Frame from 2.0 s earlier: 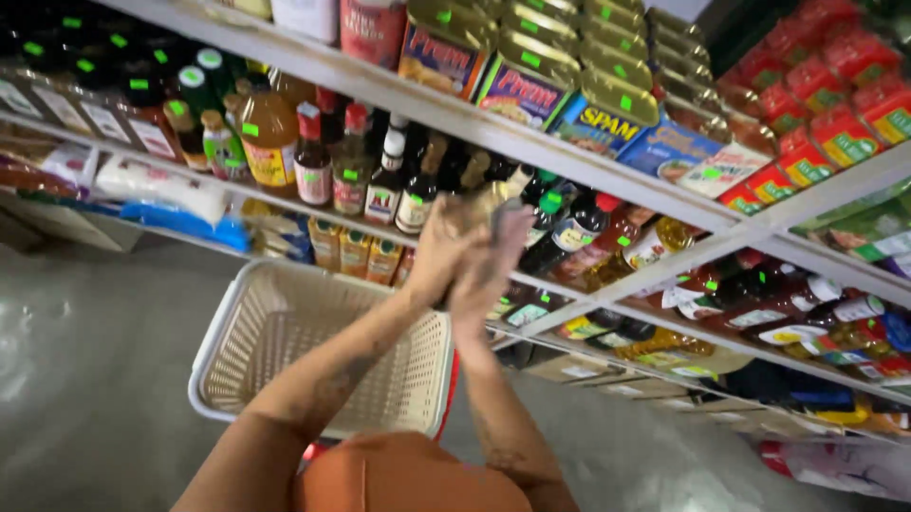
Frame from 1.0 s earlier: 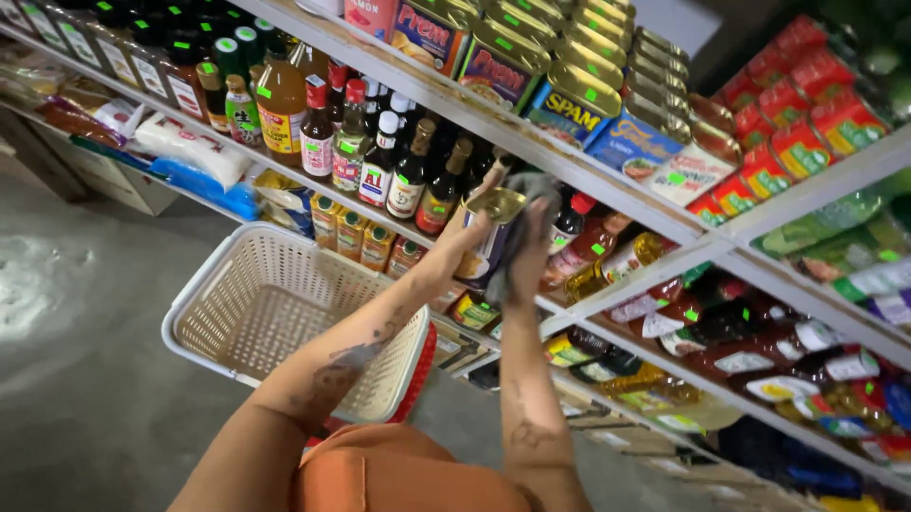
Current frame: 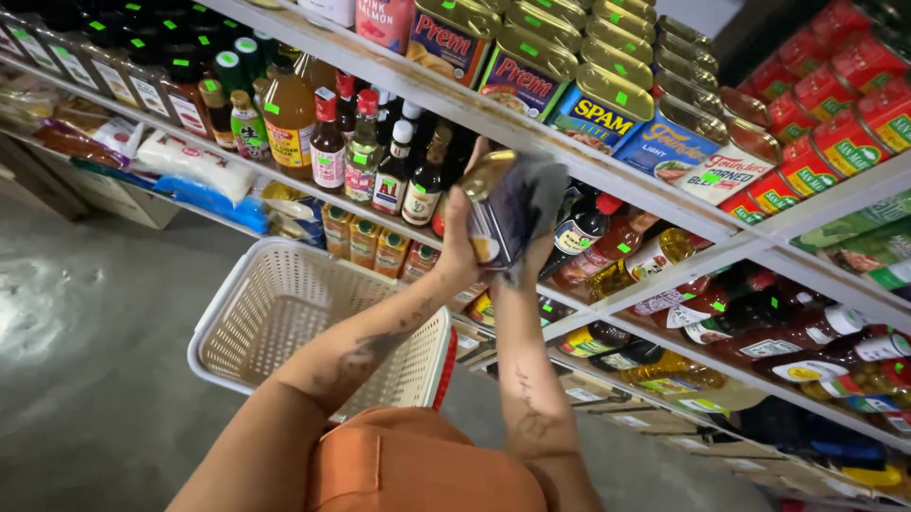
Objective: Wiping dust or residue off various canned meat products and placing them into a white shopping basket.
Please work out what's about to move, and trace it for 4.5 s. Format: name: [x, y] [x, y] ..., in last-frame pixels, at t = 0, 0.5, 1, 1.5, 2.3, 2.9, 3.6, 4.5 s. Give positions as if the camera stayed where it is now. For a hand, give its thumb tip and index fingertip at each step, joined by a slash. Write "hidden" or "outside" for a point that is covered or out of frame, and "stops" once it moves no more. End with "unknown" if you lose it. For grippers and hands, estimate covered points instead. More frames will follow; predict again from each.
gray cleaning cloth: [532, 199] [495, 241] [459, 243] [569, 229] [545, 228] [504, 210] [562, 210] [563, 259]
purple Founders meat can: [491, 210] [485, 224] [474, 177] [479, 200] [486, 179] [496, 197] [507, 218] [512, 223]
left hand: [455, 188]/[483, 142] [498, 269]/[504, 162] [434, 166]/[455, 133] [454, 175]/[469, 177] [496, 213]/[470, 169] [495, 255]/[501, 214] [509, 231]/[501, 200] [507, 219]/[512, 193]
right hand: [546, 198]/[514, 176] [509, 221]/[498, 195] [432, 256]/[498, 200] [629, 213]/[621, 199] [564, 228]/[607, 206] [514, 209]/[536, 178] [567, 202]/[589, 184] [572, 246]/[557, 224]

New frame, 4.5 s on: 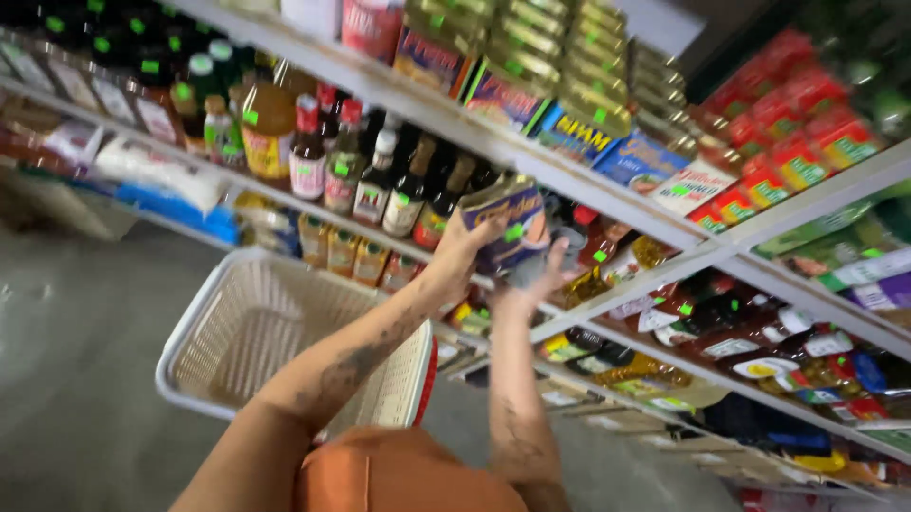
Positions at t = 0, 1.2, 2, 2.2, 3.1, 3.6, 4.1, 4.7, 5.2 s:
gray cleaning cloth: [552, 259] [692, 52] [661, 92] [662, 90] [674, 106] [597, 157] [623, 268] [428, 387] [397, 387]
purple Founders meat can: [505, 225] outside [632, 44] [624, 48] hidden hidden hidden hidden hidden
blue SPAM can: [581, 131] [581, 131] [581, 131] [581, 131] [581, 131] [602, 113] [598, 218] [383, 391] [375, 370]
left hand: [501, 220]/[504, 194] [656, 8]/outside [609, 46]/[618, 40] [617, 24]/[616, 32] [623, 57]/[611, 41] [562, 113]/[588, 92] [547, 213]/[595, 185] [378, 389]/[376, 385] [387, 355]/[389, 341]
right hand: [562, 246]/[546, 225] [703, 1]/outside [641, 64]/[647, 47] [648, 68]/[647, 61] [667, 74]/[679, 64] [610, 167]/[604, 128] [551, 272]/[578, 220] [384, 386]/[383, 367] [386, 355]/[387, 354]

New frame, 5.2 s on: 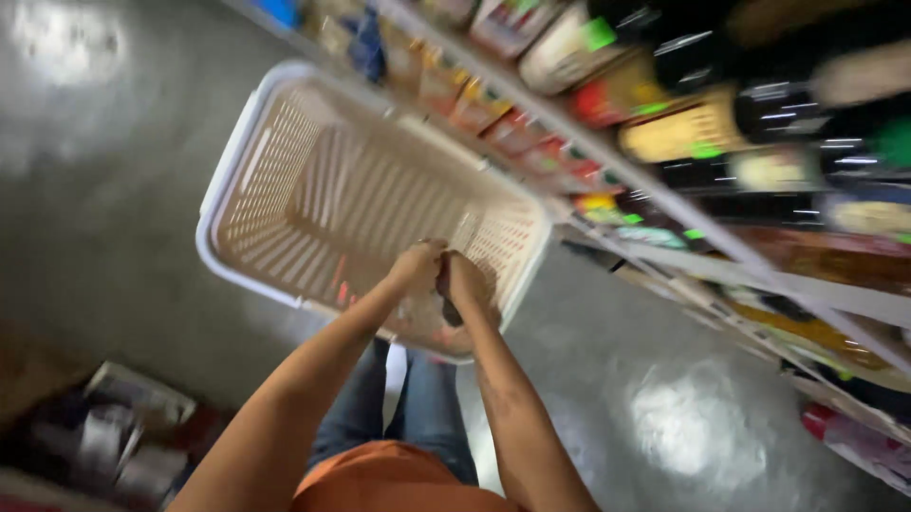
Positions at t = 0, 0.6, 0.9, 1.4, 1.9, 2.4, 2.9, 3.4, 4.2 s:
gray cleaning cloth: [450, 302] outside outside outside [524, 246] [696, 170] outside outside outside
blue SPAM can: [431, 275] [428, 250] stops
blue SPAM can: hidden outside outside hidden [506, 241] [419, 278] hidden hidden [442, 269]
left hand: [448, 269]/[453, 251] outside outside unknown
right hand: [446, 263]/[447, 259] outside outside unknown

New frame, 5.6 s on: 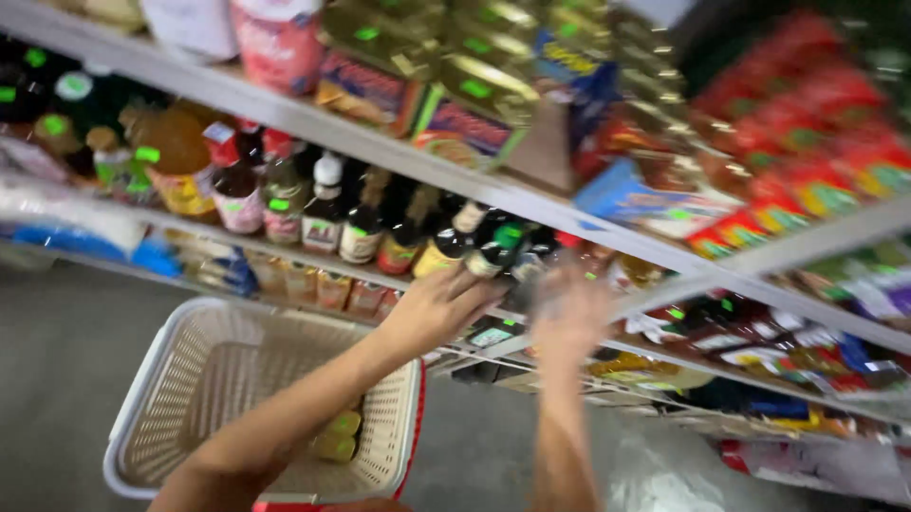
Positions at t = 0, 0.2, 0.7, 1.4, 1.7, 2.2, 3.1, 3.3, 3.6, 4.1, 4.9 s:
gray cleaning cloth: [538, 292] [663, 248] [659, 225] [671, 54] [660, 53] [645, 298] [411, 435] [389, 450] [550, 313] [594, 190] [642, 54]
blue SPAM can: [572, 60] [572, 60] [572, 60] [563, 37] [573, 31] [631, 259] [356, 405] [348, 392] stops
blue SPAM can: hidden [609, 6] [609, 6] [609, 6] [609, 6] [609, 6] [609, 6] [609, 6] [609, 6] [609, 6] [620, 44]
light blue Founders Light can: [626, 193] [654, 180] [647, 184] [631, 180] stops
left hand: [491, 308]/[499, 288] [620, 201]/[614, 158] [608, 184]/[593, 182] [551, 11]/[551, 4] [557, 6]/outside [560, 220]/[595, 170] [358, 437]/[345, 412] [366, 425]/[358, 418] [471, 296]/[496, 274] outside [566, 8]/outside
right hand: [558, 285]/[568, 264] [676, 205]/[698, 175] [665, 196]/[679, 178] [585, 59]/[593, 26] [581, 57]/[594, 26] [607, 273]/[645, 204] [374, 429]/[377, 429] [368, 411]/[371, 411] [554, 301]/[533, 271] [594, 31]/outside [550, 51]/[574, 19]

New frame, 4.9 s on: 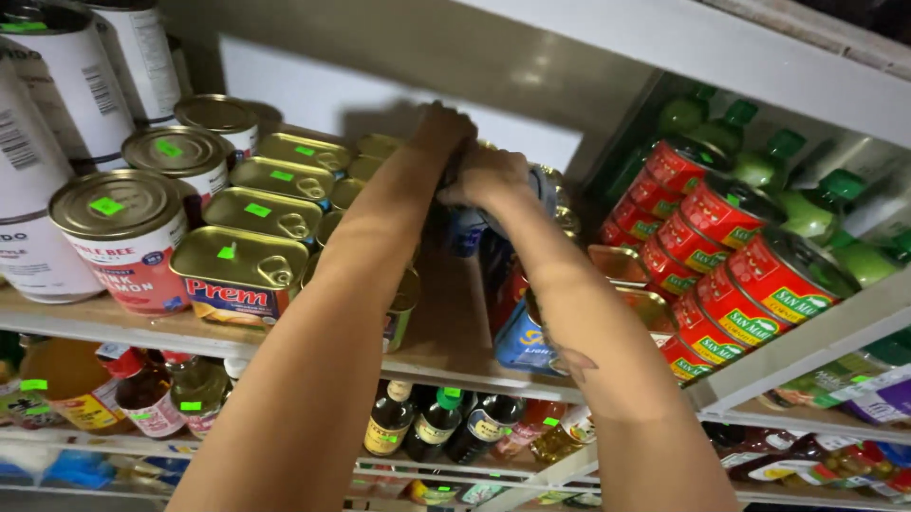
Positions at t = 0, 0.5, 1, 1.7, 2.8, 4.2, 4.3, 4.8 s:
gray cleaning cloth: [538, 188] [648, 156] outside outside [450, 248] [455, 223] [460, 236] [409, 377]
blue SPAM can: [467, 225] [479, 104] outside outside hidden hidden outside outside
blue SPAM can: hidden hidden [313, 511] outside outside stops
right hand: [442, 202]/[464, 166] [471, 163]/[528, 63] outside outside [438, 181]/[454, 175] [453, 234]/[454, 227] [450, 244]/[451, 240] [478, 329]/[466, 296]

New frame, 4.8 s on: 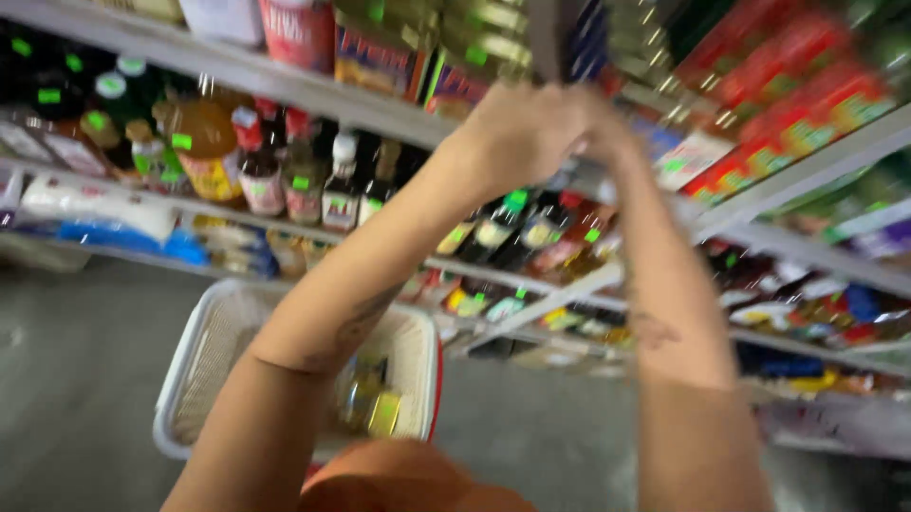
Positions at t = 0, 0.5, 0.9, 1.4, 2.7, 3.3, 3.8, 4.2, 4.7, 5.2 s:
gray cleaning cloth: [489, 181] [423, 335] [418, 364] [392, 363] [432, 336] [522, 281] [473, 289] [533, 241] [455, 290] [435, 297]
blue SPAM can: [384, 414] [384, 414] [384, 414] [380, 358] [355, 425] [399, 382] [404, 411] [418, 463] [363, 431] [397, 360]
left hand: [577, 143]/[571, 127] [417, 339]/[416, 303] [380, 362]/[370, 361] [384, 355]/[401, 367] [436, 340]/[423, 285] [452, 309]/[431, 248] [436, 257]/[440, 238] [470, 319]/[446, 242] [437, 281]/[412, 233] [418, 253]/[425, 238]
right hand: [559, 143]/[554, 110] [420, 350]/[427, 312] [391, 370]/[395, 353] [389, 369]/[399, 349] [456, 309]/[484, 276] [553, 293]/[558, 272] [485, 277]/[505, 246] [528, 261]/[528, 243] [441, 308]/[452, 268] [441, 305]/[476, 272]

